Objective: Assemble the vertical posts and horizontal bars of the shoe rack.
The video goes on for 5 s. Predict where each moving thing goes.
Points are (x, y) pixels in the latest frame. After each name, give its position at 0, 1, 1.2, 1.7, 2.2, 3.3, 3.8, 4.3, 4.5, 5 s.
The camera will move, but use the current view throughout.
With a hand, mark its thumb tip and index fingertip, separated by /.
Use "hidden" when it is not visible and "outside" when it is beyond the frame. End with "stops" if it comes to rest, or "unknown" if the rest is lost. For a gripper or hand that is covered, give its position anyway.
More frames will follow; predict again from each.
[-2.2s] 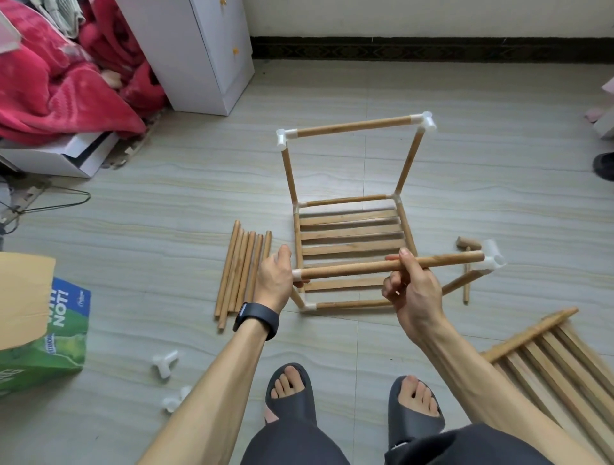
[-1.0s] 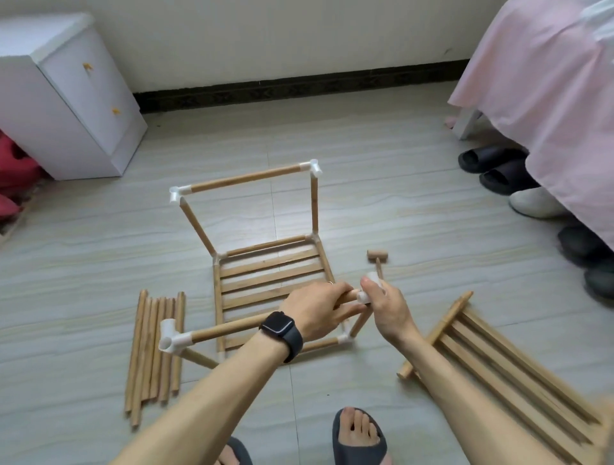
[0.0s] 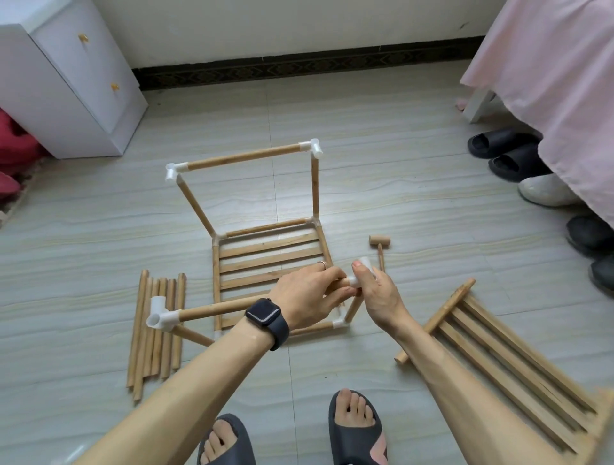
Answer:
wooden shoe rack frame with white connectors: (267, 247) (266, 251) (262, 253) (264, 254) (264, 252) (263, 262) (262, 264) (259, 267) (262, 268) (271, 278)
round wooden rod: (259, 300) (271, 293) (271, 294) (269, 296) (270, 298) (273, 316) (270, 314) (262, 323) (263, 318) (266, 320)
left hand: (352, 285)/(340, 281) (173, 278)/(181, 271) (171, 282)/(182, 274) (164, 283)/(171, 279) (161, 287)/(172, 282) (172, 314)/(192, 304) (173, 308)/(190, 305) (163, 315)/(179, 320) (166, 299)/(177, 302) (272, 275)/(270, 255)
right hand: (355, 259)/(339, 289) (351, 272)/(344, 274) (349, 270)/(343, 272) (352, 270)/(342, 275) (355, 273)/(344, 276) (341, 271)/(342, 280) (339, 267)/(341, 281) (341, 270)/(347, 290) (341, 268)/(347, 285) (412, 323)/(414, 330)

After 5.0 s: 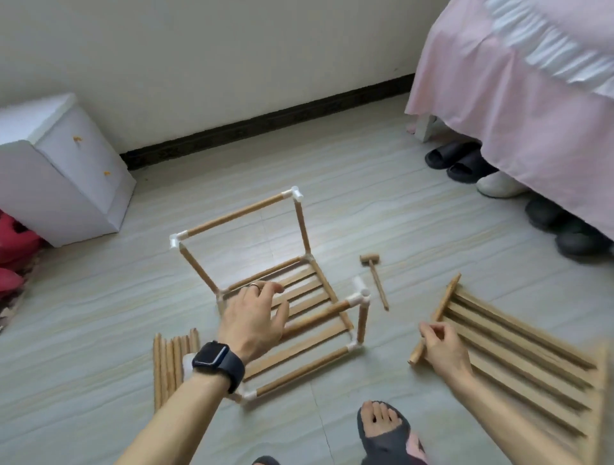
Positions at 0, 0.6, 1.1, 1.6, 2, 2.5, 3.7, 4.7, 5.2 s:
wooden shoe rack frame with white connectors: (283, 292) (283, 292) (283, 292) (283, 292) (283, 292) (283, 292) (283, 292) (278, 322) (285, 325)
slatted wooden shelf panel: (513, 364) (521, 365) (494, 296) (290, 224) (225, 249) (249, 258) (255, 269) (245, 278) (254, 284)
left hand: (289, 300)/(284, 285) (378, 308)/(381, 297) (369, 231)/(358, 248) (219, 250)/(213, 238) (154, 299)/(148, 283) (184, 318)/(191, 305) (184, 319)/(201, 317) (191, 335)/(183, 325) (190, 338)/(181, 326)
right hand: (419, 323)/(423, 329) (483, 396)/(487, 388) (463, 295)/(474, 305) (326, 261)/(337, 244) (344, 241)/(344, 256) (345, 248)/(346, 269) (345, 260)/(342, 277) (340, 267)/(339, 287) (350, 277)/(343, 294)

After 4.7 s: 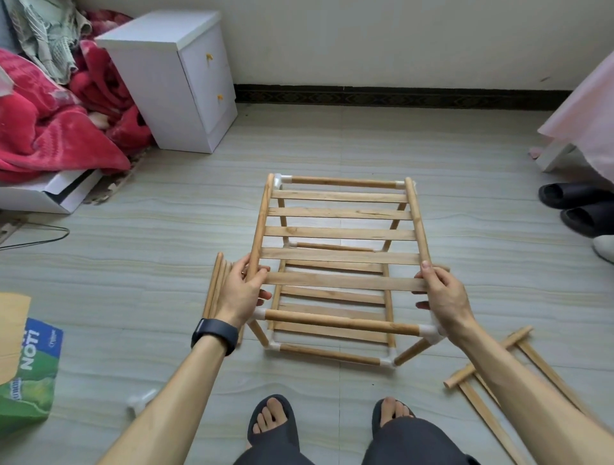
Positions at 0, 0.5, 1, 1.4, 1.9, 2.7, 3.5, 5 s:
wooden shoe rack frame with white connectors: (333, 288) (340, 293) (340, 296) (330, 280) (339, 278) (338, 276) (340, 268) (342, 273)
round wooden rod: (342, 322) (342, 322) (342, 322) (313, 305) (308, 304) (301, 302) (294, 297) (320, 302)
slatted wooden shelf panel: (340, 234) (346, 240) (346, 242) (340, 231) (350, 231) (352, 236) (357, 240) (352, 237)
left hand: (263, 266)/(257, 255) (263, 268)/(257, 254) (264, 271)/(255, 257) (428, 352)/(393, 314) (414, 340)/(394, 324) (404, 334)/(381, 333) (395, 347)/(380, 310) (291, 284)/(293, 262)
right hand: (425, 261)/(414, 280) (435, 275)/(419, 287) (436, 280)/(421, 291) (415, 279)/(403, 288) (407, 287)/(400, 299) (399, 296)/(395, 310) (392, 307)/(389, 323) (407, 295)/(406, 302)

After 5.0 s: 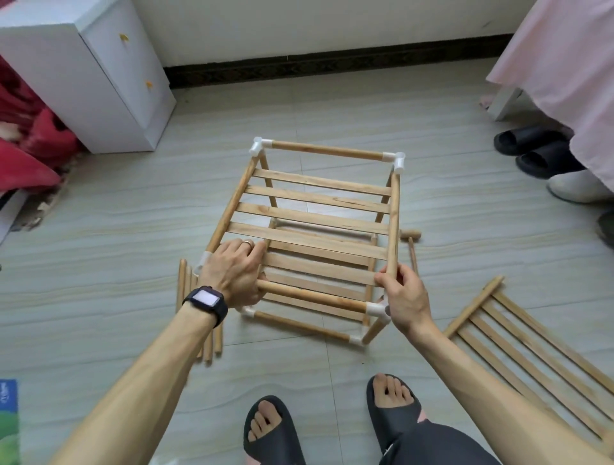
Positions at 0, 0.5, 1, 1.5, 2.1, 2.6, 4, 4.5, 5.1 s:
wooden shoe rack frame with white connectors: (312, 257) (311, 256) (307, 263) (280, 264) (294, 267) (291, 262) (313, 263) (301, 248) (297, 254)
round wooden rod: (293, 292) (270, 292) (212, 255) (180, 243) (187, 240) (185, 237) (221, 227) (227, 180) (309, 151)
slatted wooden shelf panel: (312, 221) (314, 226) (299, 231) (271, 231) (280, 238) (276, 234) (307, 226) (294, 219) (291, 212)
left hand: (255, 283)/(254, 259) (340, 316)/(344, 287) (235, 290)/(280, 272) (369, 299)/(349, 279) (367, 310)/(346, 306) (364, 300)/(342, 296) (218, 270)/(207, 270) (352, 288)/(337, 268) (238, 288)/(252, 268)
right hand: (378, 271)/(378, 279) (371, 279)/(378, 303) (442, 218)/(442, 227) (368, 268)/(370, 285) (383, 286)/(383, 306) (374, 285)/(383, 309) (394, 273)/(392, 299) (349, 312)/(343, 320) (380, 268)/(372, 286)

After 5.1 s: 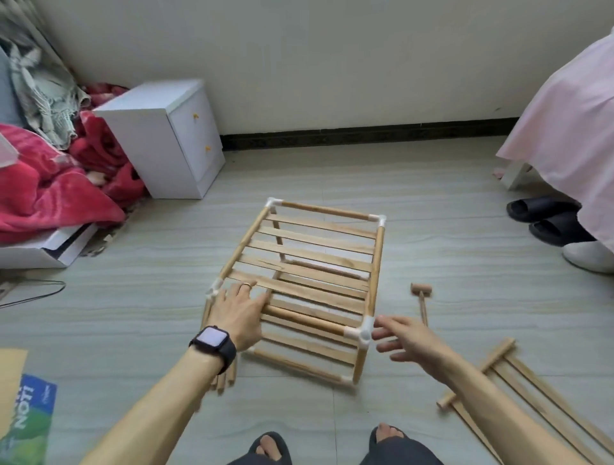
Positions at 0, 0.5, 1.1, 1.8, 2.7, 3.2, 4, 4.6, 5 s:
wooden shoe rack frame with white connectors: (309, 292) (297, 292) (306, 285) (305, 288) (305, 281) (313, 283) (330, 276) (320, 276) (326, 274)
round wooden rod: (326, 210) (331, 217) (335, 214) (333, 216) (343, 216) (355, 215) (385, 231) (387, 254) (389, 252)
slatted wooden shelf panel: (307, 257) (297, 263) (305, 258) (303, 262) (307, 255) (314, 257) (324, 251) stops
left hand: (257, 316)/(270, 301) (343, 334)/(324, 356) (351, 349)/(338, 347) (343, 352)/(324, 354) (338, 335)/(326, 336) (333, 338)/(321, 341) (310, 319)/(295, 309) (362, 325)/(358, 295) (382, 307)/(366, 304)
right hand: (379, 310)/(371, 328) (342, 327)/(332, 346) (347, 316)/(338, 335) (343, 330)/(335, 350) (344, 313)/(341, 321) (357, 290)/(351, 304) (326, 302)/(324, 311) (373, 333)/(384, 321) (376, 326)/(378, 319)

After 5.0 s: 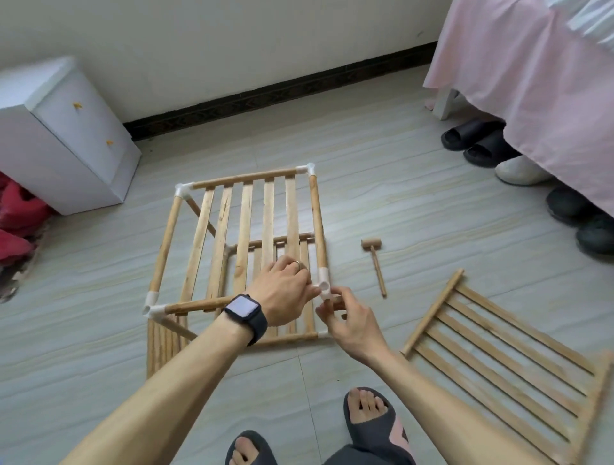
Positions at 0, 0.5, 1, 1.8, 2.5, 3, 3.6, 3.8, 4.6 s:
wooden shoe rack frame with white connectors: (254, 264) (255, 261) (255, 261) (245, 267) (256, 275) (265, 293) (274, 325) (275, 319) (272, 303)
round wooden rod: (318, 222) (315, 223) (315, 222) (313, 228) (321, 222) (333, 236) (344, 256) (350, 258) (357, 257)
slatted wooden shelf panel: (244, 235) (243, 232) (242, 235) (240, 238) (249, 245) (262, 264) (271, 292) (273, 295) (287, 286)
left hand: (319, 284)/(306, 283) (313, 283)/(302, 286) (312, 281)/(302, 281) (312, 296)/(306, 291) (176, 317)/(178, 320) (186, 333)/(187, 326) (191, 332)/(181, 341) (175, 274)/(159, 272) (179, 236)/(198, 231)
right hand: (318, 304)/(322, 294) (319, 299)/(316, 296) (313, 298)/(319, 307) (305, 304)/(311, 314) (330, 264)/(336, 260) (349, 272)/(355, 278) (349, 288)/(372, 294) (328, 240)/(345, 234) (313, 189)/(316, 205)

